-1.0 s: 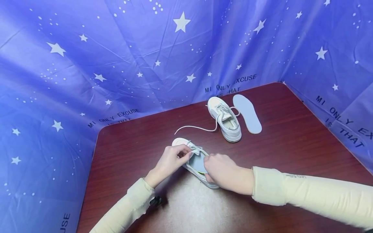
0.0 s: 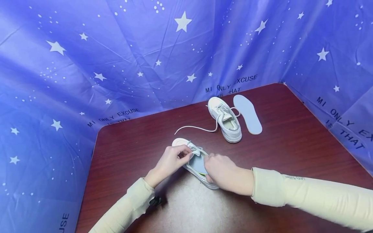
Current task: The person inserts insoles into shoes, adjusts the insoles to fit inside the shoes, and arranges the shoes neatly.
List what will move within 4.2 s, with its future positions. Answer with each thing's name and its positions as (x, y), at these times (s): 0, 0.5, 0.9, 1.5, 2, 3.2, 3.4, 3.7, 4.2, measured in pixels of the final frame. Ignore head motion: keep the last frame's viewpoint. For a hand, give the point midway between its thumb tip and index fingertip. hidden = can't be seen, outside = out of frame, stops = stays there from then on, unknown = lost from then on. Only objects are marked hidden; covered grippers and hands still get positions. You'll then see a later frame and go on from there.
right hand: (214, 170) (210, 167) (212, 170) (212, 169) (209, 170) (222, 175) (220, 176) (216, 177) (216, 176)

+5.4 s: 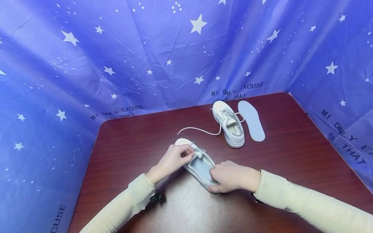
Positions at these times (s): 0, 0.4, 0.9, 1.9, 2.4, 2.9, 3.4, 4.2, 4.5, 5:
right hand: (219, 187) (221, 187) (221, 188) (205, 181) (206, 183) (202, 179) (217, 186) (216, 181) (217, 174) (222, 167)

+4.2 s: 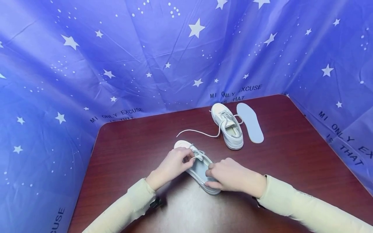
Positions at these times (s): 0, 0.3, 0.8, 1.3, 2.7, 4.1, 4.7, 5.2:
white lace-up sneaker: (199, 167) (198, 167) (196, 167) (178, 153) (154, 136) stops
light blue insole: (200, 170) (200, 170) (198, 172) (176, 161) (152, 140) stops
left hand: (198, 161) (197, 162) (192, 157) (177, 141) (151, 121) (180, 147) (188, 165) (189, 167)
right hand: (215, 183) (216, 175) (221, 168) (223, 165) (231, 168) (225, 167) (221, 168) (229, 142)

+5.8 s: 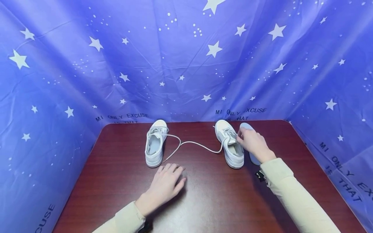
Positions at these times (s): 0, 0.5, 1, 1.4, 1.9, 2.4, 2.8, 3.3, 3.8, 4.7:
white lace-up sneaker: (230, 144) (230, 144) (225, 151) (214, 167) (208, 185) stops
left hand: (189, 174) (187, 174) (187, 173) (187, 172) (186, 172) (190, 173) (190, 173) (192, 174) (200, 180) (218, 186)
right hand: (244, 137) (245, 140) (240, 148) (229, 163) (224, 180) (226, 182) (230, 189) (231, 193) (229, 194) (232, 190)

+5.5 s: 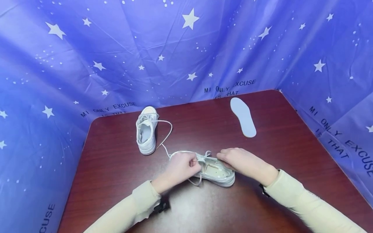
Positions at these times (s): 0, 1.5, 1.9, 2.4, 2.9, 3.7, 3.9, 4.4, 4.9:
left hand: (199, 168) (198, 161) (192, 159) (193, 160) (191, 167) (199, 165) (201, 164) (203, 163) (201, 160)
right hand: (229, 163) (229, 160) (231, 156) (233, 159) (233, 152) (233, 153) (233, 153) stops

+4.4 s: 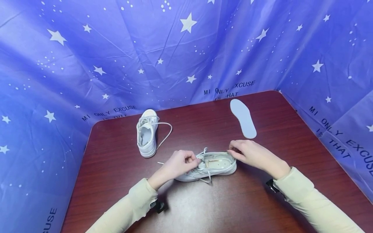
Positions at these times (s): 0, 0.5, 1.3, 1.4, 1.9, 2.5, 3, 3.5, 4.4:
left hand: (203, 164) (201, 161) (182, 162) (182, 163) (186, 165) stops
right hand: (236, 153) (236, 155) (241, 146) (244, 141) (252, 121) (250, 118) stops

